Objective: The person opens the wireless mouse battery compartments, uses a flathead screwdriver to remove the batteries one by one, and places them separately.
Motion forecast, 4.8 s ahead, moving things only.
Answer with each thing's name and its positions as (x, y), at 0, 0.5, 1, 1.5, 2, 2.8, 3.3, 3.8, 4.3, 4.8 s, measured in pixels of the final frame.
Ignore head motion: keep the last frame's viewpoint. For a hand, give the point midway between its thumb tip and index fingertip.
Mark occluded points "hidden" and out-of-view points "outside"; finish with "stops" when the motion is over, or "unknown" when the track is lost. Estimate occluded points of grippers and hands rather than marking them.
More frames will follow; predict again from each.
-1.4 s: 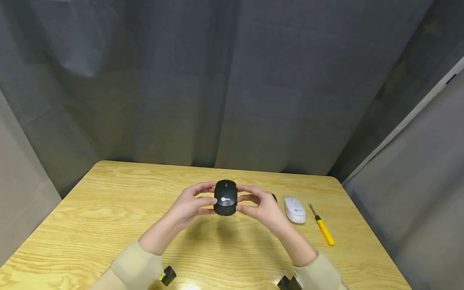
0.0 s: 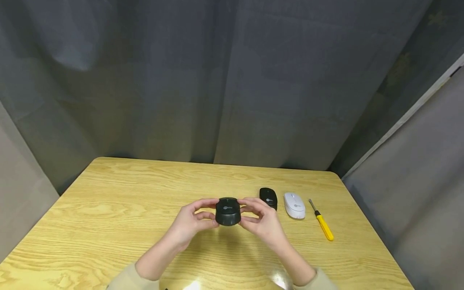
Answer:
black wireless mouse: (228, 211) (226, 210) (227, 210) (226, 215) (226, 218) (225, 225) (225, 232) stops
black mouse battery cover: hidden hidden (228, 202) (228, 201) (228, 203) (228, 209) (227, 215) stops
left hand: (226, 210) (227, 209) (226, 209) (226, 210) (226, 208) (227, 214) (227, 220) (228, 224) stops
right hand: (244, 209) (243, 211) (243, 213) (242, 212) (243, 214) (242, 217) (236, 216) (234, 221) stops

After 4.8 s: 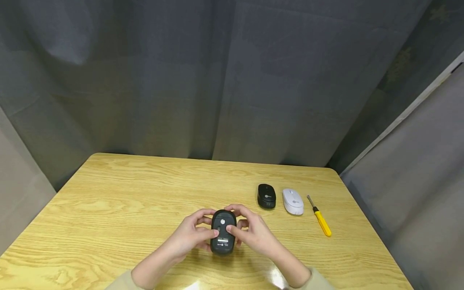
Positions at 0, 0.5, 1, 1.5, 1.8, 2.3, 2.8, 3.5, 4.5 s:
black wireless mouse: (223, 232) (222, 232) (222, 237) (219, 239) stops
black mouse battery cover: (226, 216) (225, 215) (228, 202) (225, 190) (224, 183) (218, 183) (219, 186) (220, 188) (219, 190)
left hand: (226, 221) (225, 220) (225, 225) (222, 226) stops
right hand: (232, 217) (232, 216) (235, 203) (233, 190) (231, 183) (226, 181) (226, 185) (227, 186) (229, 182)

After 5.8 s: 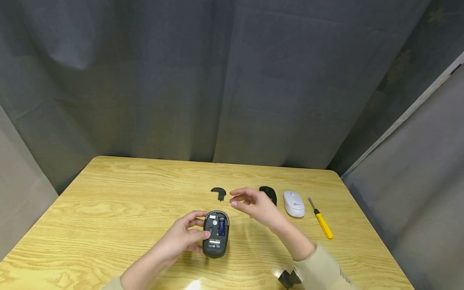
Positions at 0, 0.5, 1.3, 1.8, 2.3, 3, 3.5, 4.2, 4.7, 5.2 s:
black wireless mouse: hidden (217, 237) (220, 251) (222, 238) (226, 226) (222, 221) (220, 222) (212, 224) (203, 223) (199, 222)

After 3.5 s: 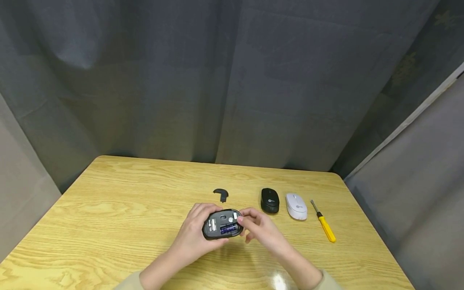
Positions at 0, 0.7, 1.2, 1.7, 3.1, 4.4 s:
black wireless mouse: (223, 224) (214, 225) (205, 225) stops
left hand: (232, 223) (224, 225) (216, 224) stops
right hand: (243, 215) (269, 202) (295, 200) (316, 199) (326, 217) (328, 210)

